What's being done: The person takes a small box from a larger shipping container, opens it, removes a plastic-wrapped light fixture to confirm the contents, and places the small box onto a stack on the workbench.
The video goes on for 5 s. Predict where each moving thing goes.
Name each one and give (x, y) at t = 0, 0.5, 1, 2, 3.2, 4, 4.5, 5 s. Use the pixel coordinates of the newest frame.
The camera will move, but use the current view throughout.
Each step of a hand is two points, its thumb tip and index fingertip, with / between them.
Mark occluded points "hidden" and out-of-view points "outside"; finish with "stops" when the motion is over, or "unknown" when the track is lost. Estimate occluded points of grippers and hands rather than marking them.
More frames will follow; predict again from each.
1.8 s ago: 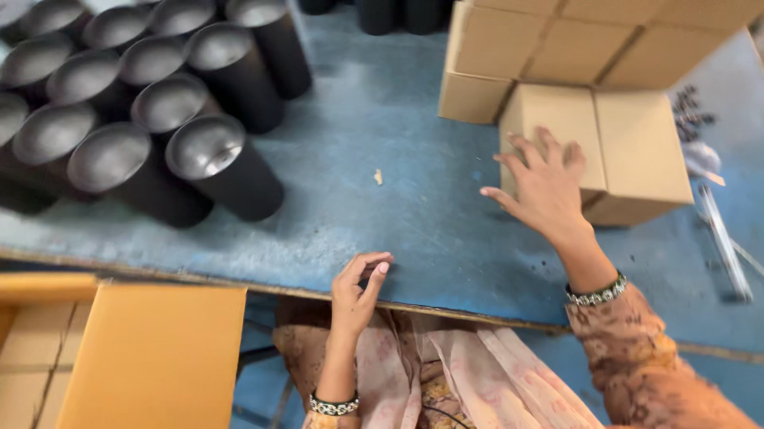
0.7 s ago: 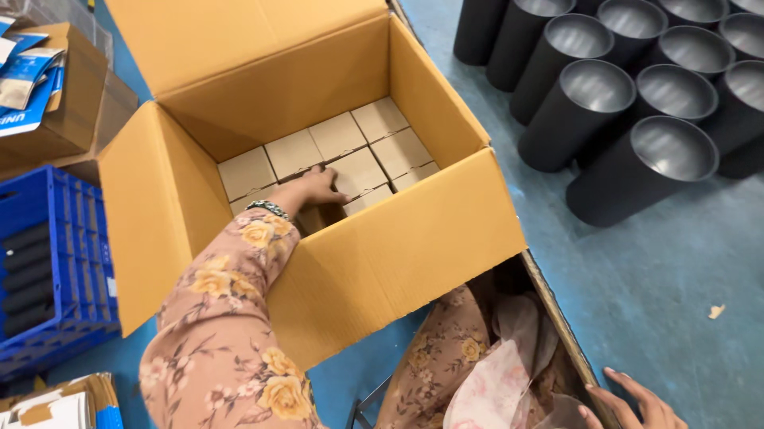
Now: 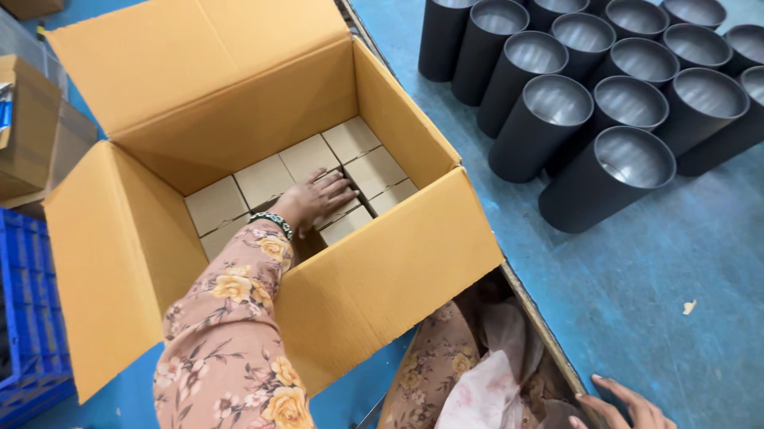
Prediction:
small brown cardboard box: (332, 205) (336, 202) (382, 135) outside outside outside outside outside
left hand: (301, 238)/(355, 192) (300, 214)/(353, 177) (330, 175)/(366, 59) outside outside outside (726, 358)/(758, 313) outside
right hand: (571, 410)/(588, 396) (573, 421)/(582, 400) (585, 424)/(593, 401) outside outside outside outside outside

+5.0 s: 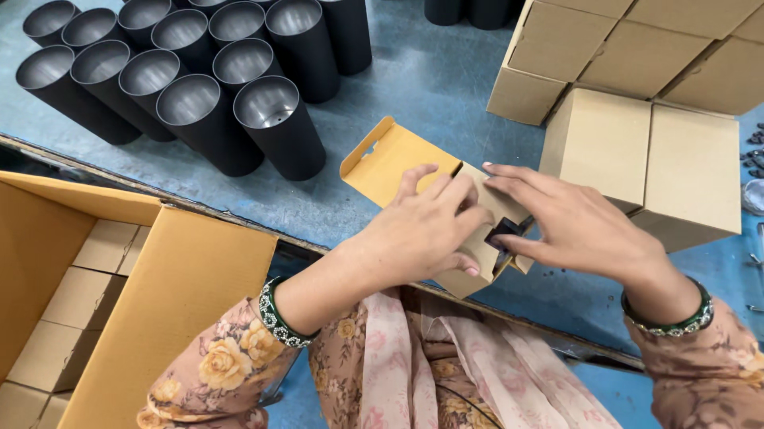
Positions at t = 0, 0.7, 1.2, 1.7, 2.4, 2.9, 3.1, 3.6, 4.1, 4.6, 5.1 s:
small brown cardboard box: (477, 232) (471, 234) (469, 230) (468, 230) (460, 224) (461, 219) (466, 225) (474, 228) (453, 205) (407, 196) (425, 213)
black cylindrical light fixture: hidden (472, 228) (470, 225) (466, 229) (466, 222) (470, 208) (480, 187) (605, 92) (433, 27) (310, 84) (328, 96)
clear plastic bag: hidden (468, 216) (468, 212) (465, 215) (460, 208) (469, 204) (476, 209) (482, 212) (479, 241) (441, 228) (429, 206)
left hand: (476, 271)/(481, 220) (440, 280)/(447, 287) (449, 255)/(454, 224) (429, 263)/(425, 255) (453, 280)/(467, 248) (477, 287)/(460, 158) (471, 275)/(424, 136) (488, 217)/(435, 115) (443, 270)/(440, 251) (419, 260)/(407, 251) (413, 229)/(415, 215)
right hand: (504, 247)/(492, 179) (509, 190)/(497, 171) (499, 273)/(483, 225) (511, 236)/(501, 226) (511, 236)/(503, 234) (530, 230)/(495, 230) (545, 230)/(520, 216) (715, 156)/(696, 141) (483, 50)/(480, 45) (341, 87)/(328, 75) (493, 132)/(456, 134)

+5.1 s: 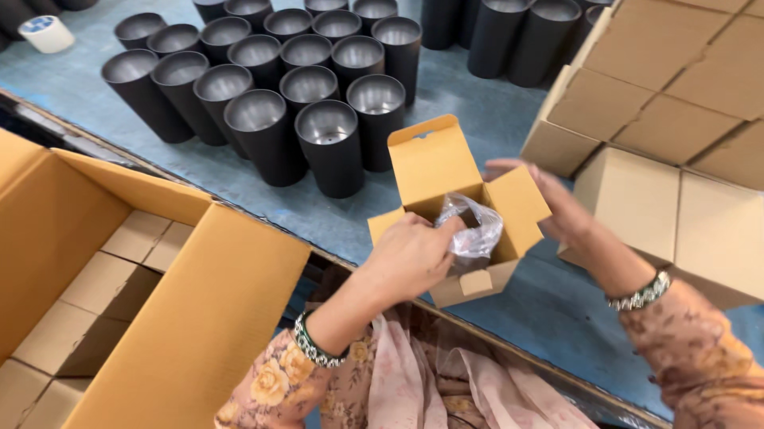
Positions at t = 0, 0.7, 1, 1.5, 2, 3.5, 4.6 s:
small brown cardboard box: (462, 238) (458, 248) (470, 254) (487, 259) (474, 258) (473, 262) (552, 191)
clear plastic bag: (470, 231) (458, 251) hidden hidden hidden hidden hidden
left hand: (453, 250)/(455, 238) (323, 197)/(343, 183) (458, 227)/(444, 190) (479, 306)/(478, 273) (479, 293)/(482, 278) (478, 322)/(478, 291) (509, 234)/(526, 198)
right hand: (534, 172)/(496, 171) (528, 228)/(496, 190) (499, 241)/(490, 197) (507, 228)/(494, 206) (537, 304)/(528, 220) (477, 313)/(494, 266) (523, 325)/(529, 320)

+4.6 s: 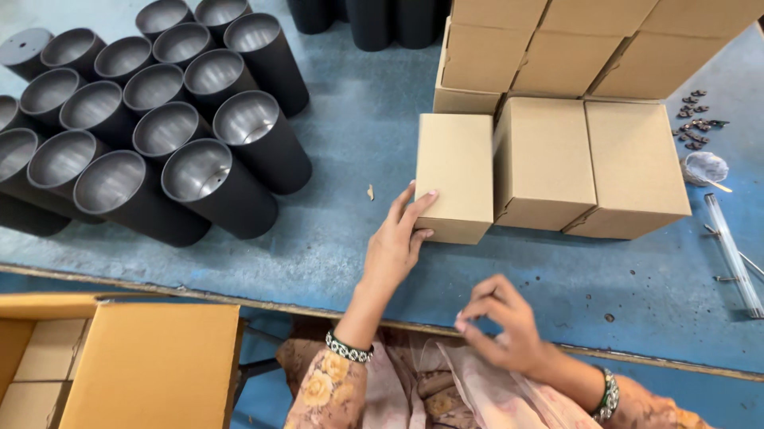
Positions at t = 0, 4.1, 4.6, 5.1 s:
small brown cardboard box: (455, 176) hidden (476, 154) (476, 154)
small brown cardboard box: hidden outside outside (366, 232)
left hand: (428, 230)/(431, 191) outside outside (386, 271)/(366, 212)
right hand: (462, 324)/(466, 317) (390, 321)/(392, 318) (403, 346)/(407, 341) (428, 325)/(431, 325)

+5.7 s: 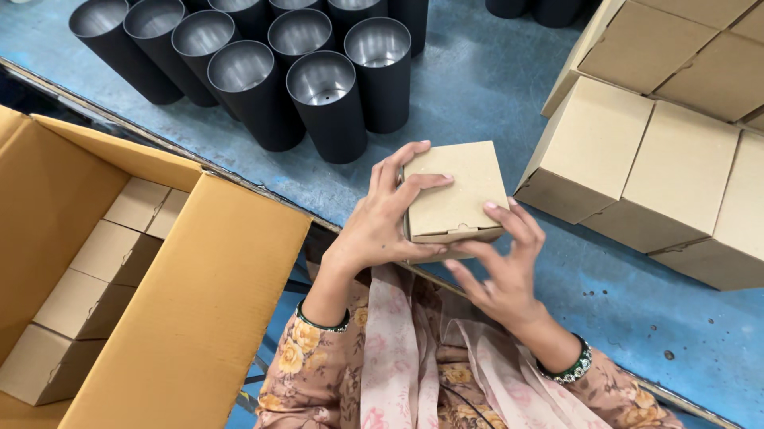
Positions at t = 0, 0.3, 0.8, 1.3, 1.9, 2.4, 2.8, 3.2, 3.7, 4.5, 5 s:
small brown cardboard box: (454, 197) (455, 198) (454, 197) (452, 197) (453, 201) (433, 196) (436, 195) (442, 198) (483, 216) (468, 230) (499, 235)
clear plastic bag: hidden hidden hidden hidden hidden hidden hidden hidden hidden (494, 247) (520, 255)
left hand: (441, 252)/(448, 179) (443, 251)/(447, 180) (441, 250)/(445, 180) (442, 252)/(442, 181) (434, 253)/(441, 184) (460, 245)/(417, 193) (456, 247)/(421, 191) (455, 251)/(425, 195) (499, 267)/(481, 204) (379, 119)/(400, 113) (442, 167)/(447, 143)
right hand: (449, 261)/(461, 245) (451, 254)/(476, 231) (457, 242)/(477, 244) (454, 244)/(461, 232) (458, 237)/(463, 244) (458, 241)/(482, 214) (470, 226)/(488, 200) (476, 250)/(512, 225) (503, 278)/(537, 259) (503, 289)/(540, 277) (577, 290)/(600, 267)

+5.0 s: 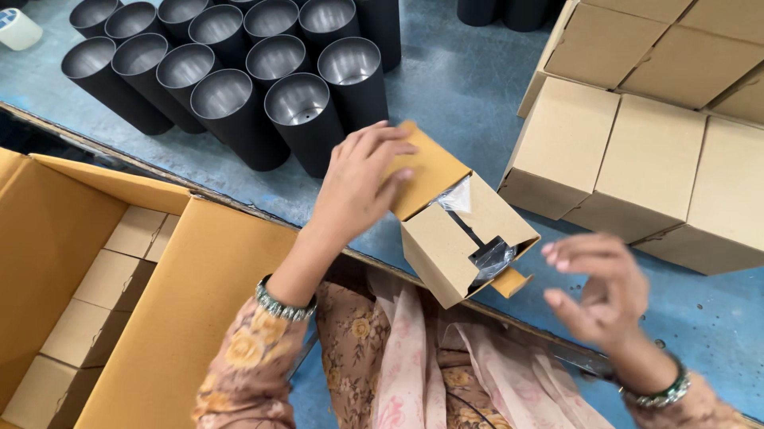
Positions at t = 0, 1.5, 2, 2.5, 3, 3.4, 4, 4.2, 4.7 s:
small brown cardboard box: (468, 238) (454, 241) (444, 248) (442, 252) (448, 257) (450, 248) (442, 241) (446, 242) (417, 249)
clear plastic bag: (489, 256) (454, 224) (449, 223) (452, 239) (463, 235) (471, 234) (468, 247) (472, 239) (415, 231)
black cylindrical light fixture: hidden (458, 239) (450, 241) (448, 256) (448, 258) (457, 243) (446, 250) (449, 246) (412, 236)
left hand: (408, 177)/(410, 154) (427, 288)/(399, 281) (438, 276)/(438, 257) (434, 261)/(436, 242) (429, 271)/(420, 253) (446, 253)/(446, 240) (490, 259)/(519, 170) (482, 219)/(468, 192) (434, 291)/(429, 274)
right hand: (543, 287)/(563, 263) (501, 204)/(483, 191) (472, 284)/(457, 250) (486, 284)/(485, 253) (508, 258)/(524, 239) (508, 284)/(478, 184) (456, 281)/(493, 189) (452, 281)/(500, 190) (408, 302)/(466, 218)

